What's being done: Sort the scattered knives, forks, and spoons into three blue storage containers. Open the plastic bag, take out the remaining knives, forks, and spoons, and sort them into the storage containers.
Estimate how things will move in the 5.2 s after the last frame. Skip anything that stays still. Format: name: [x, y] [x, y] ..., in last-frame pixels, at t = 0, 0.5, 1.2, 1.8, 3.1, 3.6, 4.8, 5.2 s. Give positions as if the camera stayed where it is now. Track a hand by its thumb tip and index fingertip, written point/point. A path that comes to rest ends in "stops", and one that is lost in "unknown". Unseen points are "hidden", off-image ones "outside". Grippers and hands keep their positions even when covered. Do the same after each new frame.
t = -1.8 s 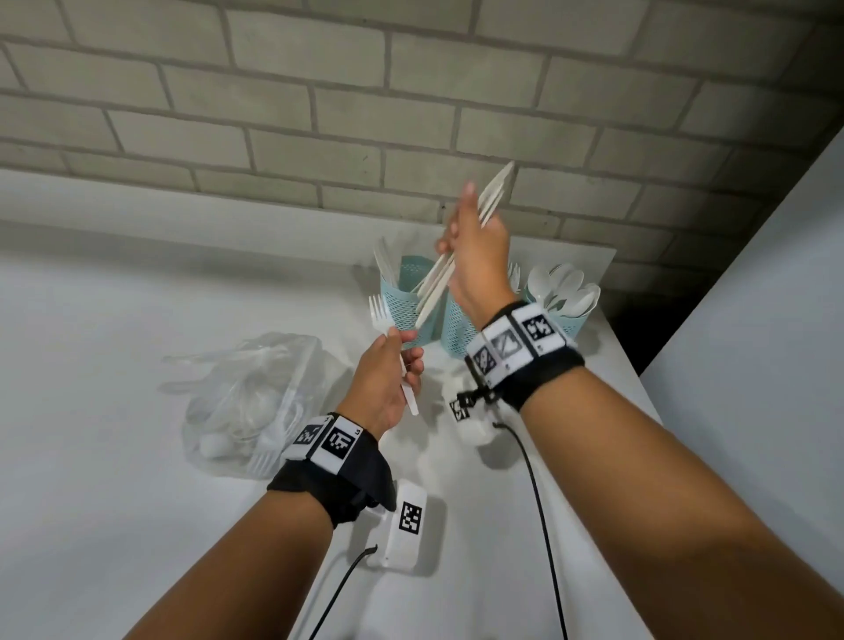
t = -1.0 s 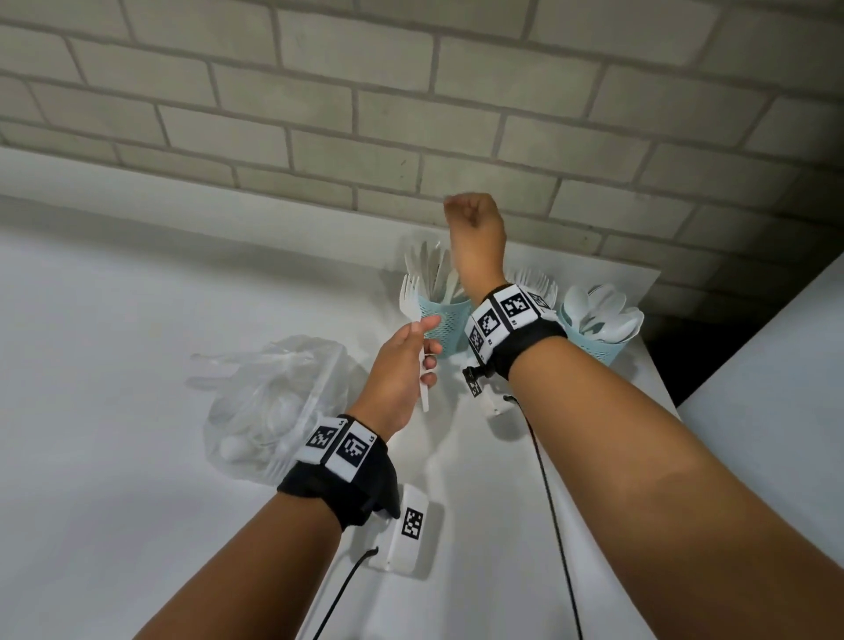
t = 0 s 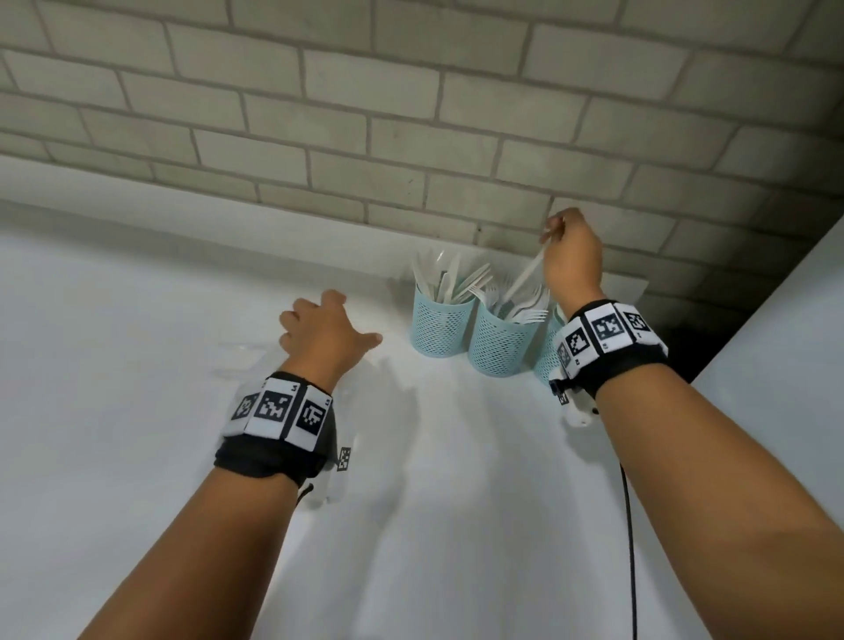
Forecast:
clear plastic bag: [261, 369] [299, 398] [325, 393] [505, 436] [516, 442] [516, 435] [523, 420] [537, 430]
left hand: [378, 331]/[339, 297] [334, 395]/[271, 361] [336, 335]/[331, 350] [504, 381]/[501, 381] [503, 378]/[494, 384] [482, 364]/[481, 368] [478, 315]/[479, 326] [442, 267]/[464, 281]
right hand: [566, 235]/[547, 229] [494, 284]/[509, 256] [404, 296]/[406, 271] [488, 369]/[490, 339] [518, 392]/[516, 361] [527, 380]/[527, 373] [555, 330]/[559, 329] [636, 309]/[629, 295]

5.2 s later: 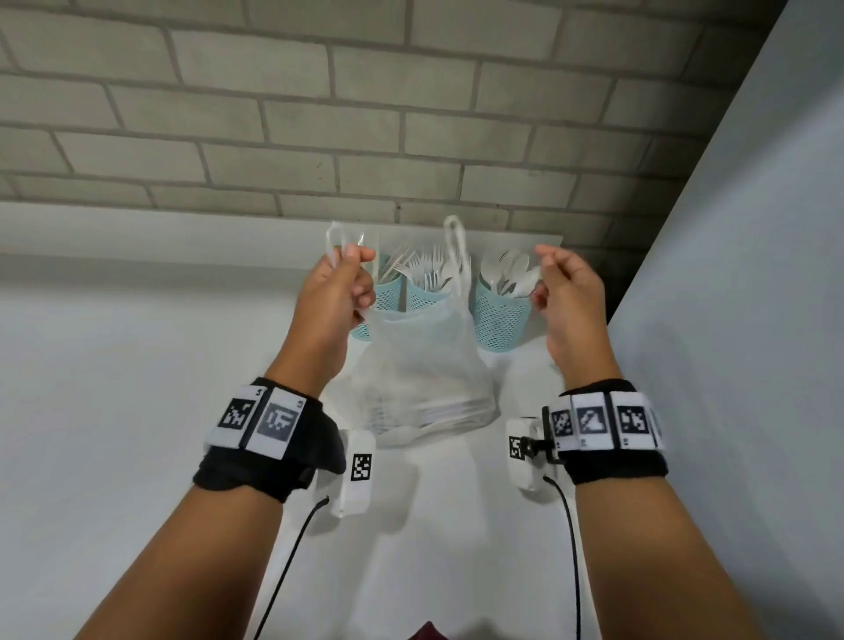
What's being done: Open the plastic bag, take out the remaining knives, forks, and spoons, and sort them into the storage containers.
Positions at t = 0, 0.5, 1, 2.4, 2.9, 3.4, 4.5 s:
clear plastic bag: [422, 376] [420, 402] [421, 416] [423, 386] [417, 389] [417, 391] [431, 391]
left hand: [352, 245]/[375, 256] [370, 238]/[399, 252] [418, 369]/[391, 345] [356, 356]/[364, 357] [344, 328]/[345, 346] [362, 374]/[360, 345] [381, 399]/[389, 377]
right hand: [543, 260]/[535, 247] [404, 344]/[410, 367] [434, 392]/[419, 317] [493, 348]/[484, 343] [512, 354]/[509, 345] [465, 364]/[458, 370] [478, 377]/[481, 360]

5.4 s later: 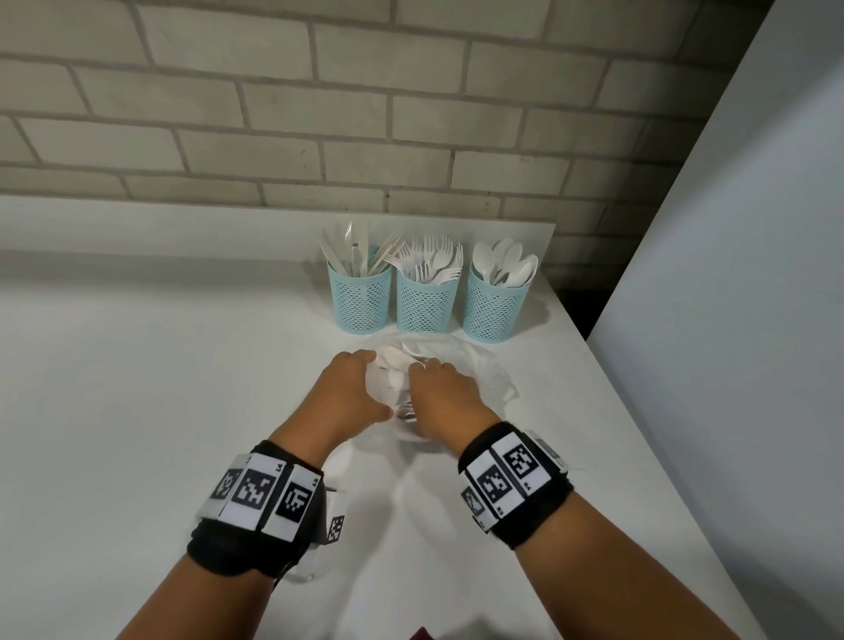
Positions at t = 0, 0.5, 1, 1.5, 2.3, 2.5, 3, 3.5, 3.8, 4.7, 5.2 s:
clear plastic bag: [433, 383] [430, 386] [431, 389] [427, 404] [440, 398] [429, 409] stops
bunch of white plastic forks: hidden [409, 382] [410, 380] [412, 365] [470, 323] [469, 307] [445, 303] [432, 328] [421, 336] [417, 339] [419, 332]
white plastic spoon: hidden hidden hidden hidden [431, 336] [434, 481] stops
white plastic spoon: hidden hidden hidden hidden hidden hidden hidden [451, 310] [445, 309] [491, 303] hidden
left hand: [392, 409]/[372, 345] [388, 403]/[369, 345] [397, 407]/[375, 350] [391, 400]/[368, 345] [421, 351]/[394, 311] [459, 351]/[434, 313] [458, 313]/[465, 334] [444, 335]/[460, 322] [434, 326]/[448, 329] [435, 317]/[451, 322] [433, 318]/[444, 320]
right hand: [403, 409]/[413, 371] [425, 393]/[427, 387] [415, 396]/[425, 388] [420, 378]/[426, 372] [449, 325]/[441, 325] [447, 294]/[436, 296] [429, 274]/[408, 288] [434, 288]/[426, 282] [453, 278]/[442, 277] [508, 273]/[510, 258] [524, 227]/[524, 233]

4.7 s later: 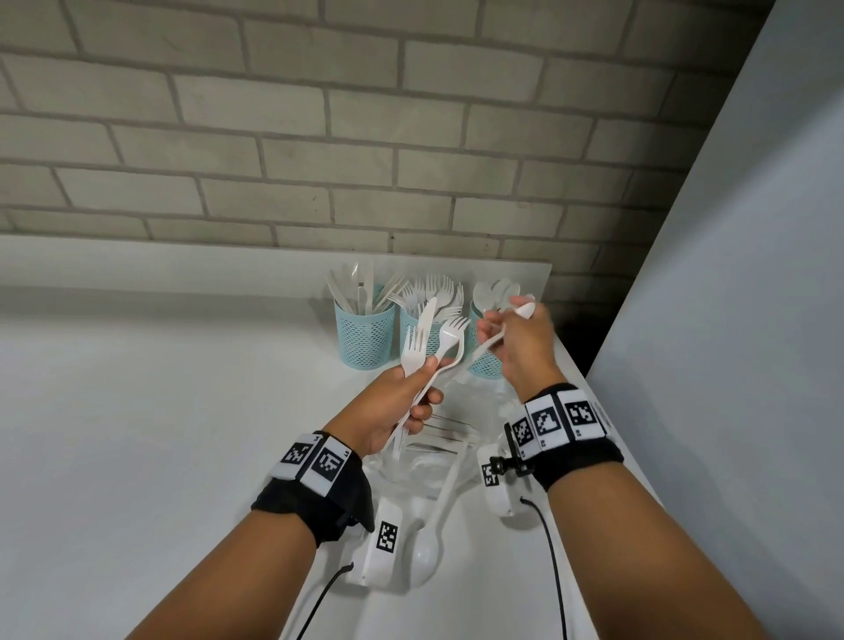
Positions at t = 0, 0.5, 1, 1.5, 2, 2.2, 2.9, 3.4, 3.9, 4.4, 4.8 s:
bunch of white plastic forks: [419, 376] [421, 370] [407, 367] [403, 370] [412, 368] [408, 367] [357, 344] [358, 339] [385, 342] [388, 348] [389, 337]
white plastic knife: [419, 350] [414, 341] [393, 335] [393, 334] [406, 342] [409, 342] [394, 242] hidden hidden hidden hidden
left hand: [436, 355]/[452, 360] [435, 355]/[445, 358] [423, 360]/[430, 355] [417, 354]/[424, 350] [422, 361]/[432, 365] [424, 352]/[440, 365] [362, 339]/[378, 337] [365, 339]/[375, 332] [386, 350]/[402, 338] [382, 336]/[399, 340] [401, 341]/[402, 334]
right hand: [506, 313]/[508, 298] [521, 269]/[522, 274] [454, 262]/[454, 263] [407, 326]/[416, 310] [430, 298]/[446, 281] [422, 304]/[407, 311] [417, 185]/[411, 198] [359, 243]/[377, 242] [397, 289]/[382, 306] [385, 303]/[364, 287] [376, 325]/[370, 296]

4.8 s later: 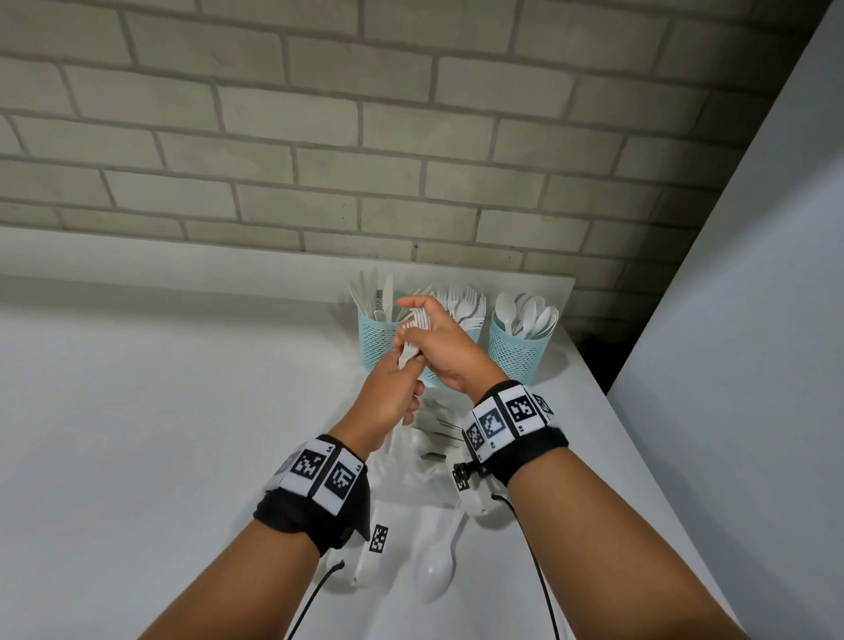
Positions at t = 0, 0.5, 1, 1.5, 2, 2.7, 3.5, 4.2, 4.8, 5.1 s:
clear plastic bag: [425, 453] [425, 453] [433, 442] [407, 468] [423, 458] [440, 441] [446, 457] [441, 463] stops
bunch of white plastic forks: [411, 346] [470, 301] [441, 311] hidden hidden hidden hidden hidden hidden hidden
white plastic spoon: [446, 544] [446, 544] [446, 544] [446, 549] [428, 535] hidden hidden hidden hidden hidden
bunch of white plastic knives: hidden hidden hidden hidden hidden hidden hidden [451, 396] [471, 342] [457, 356]
pair of white plastic spoons: hidden hidden hidden hidden hidden hidden hidden [445, 413] [460, 348] [444, 362]
white plastic fork: hidden hidden hidden hidden hidden hidden hidden hidden [442, 325] [423, 348]
left hand: [423, 350]/[424, 343] [410, 345]/[426, 373] [401, 428]/[406, 418] [395, 448]/[403, 417] [373, 458]/[398, 424] [390, 440]/[410, 391] [398, 452]/[415, 405] [392, 428]/[388, 385] [461, 366]/[469, 365] [453, 368]/[471, 388]
right hand: [399, 333]/[394, 304] [500, 277]/[497, 260] [461, 305]/[454, 299] [451, 507]/[432, 498] [446, 531]/[452, 514] [432, 439]/[430, 429] [432, 470]/[436, 454] [432, 432]/[442, 418] [448, 325]/[432, 319] [428, 338]/[416, 335]

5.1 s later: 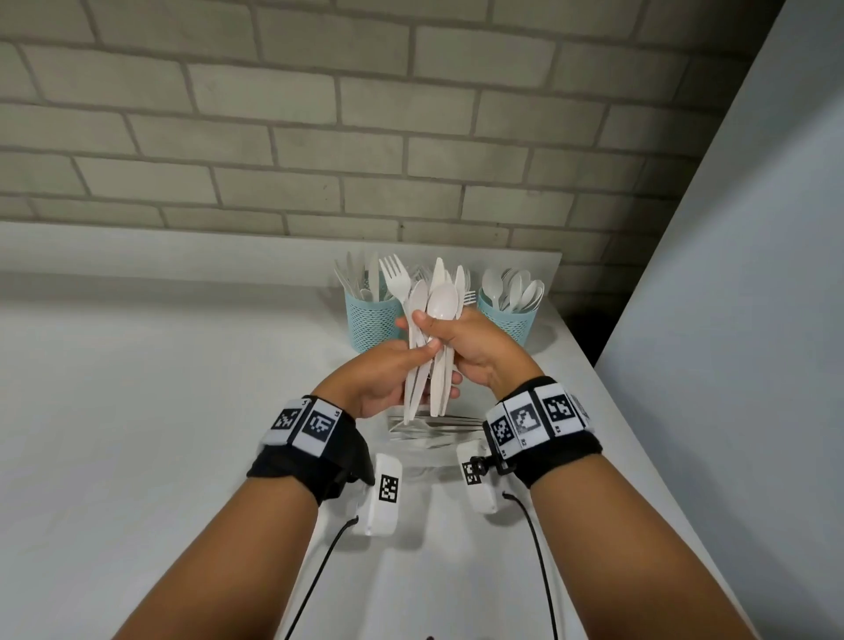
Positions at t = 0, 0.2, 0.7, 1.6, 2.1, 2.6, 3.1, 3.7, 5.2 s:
bunch of white plastic knives: [443, 330] [434, 337] [433, 347] [426, 350] [420, 291] [393, 252] [380, 273] hidden [384, 276]
pair of white plastic spoons: [431, 337] [431, 342] [409, 343] [382, 341] [349, 333] [343, 329] [348, 333] [372, 335] [508, 290]
white plastic fork: [409, 323] [412, 329] [407, 324] [387, 337] [343, 331] [343, 322] [354, 322] [381, 327] [425, 316]
left hand: [439, 342]/[458, 361] [442, 343]/[456, 364] [436, 352]/[452, 354] [408, 331]/[433, 345] [375, 320]/[396, 333] [357, 307]/[371, 313] [358, 312]/[379, 315] [380, 314]/[407, 327] [424, 309]/[442, 322]
right hand: [413, 313]/[403, 312] [413, 318]/[402, 323] [435, 295]/[407, 321] [423, 314]/[417, 311] [414, 259]/[409, 258] [373, 240]/[377, 236] [384, 247]/[372, 245] [370, 278]/[387, 269] [516, 248]/[516, 251]

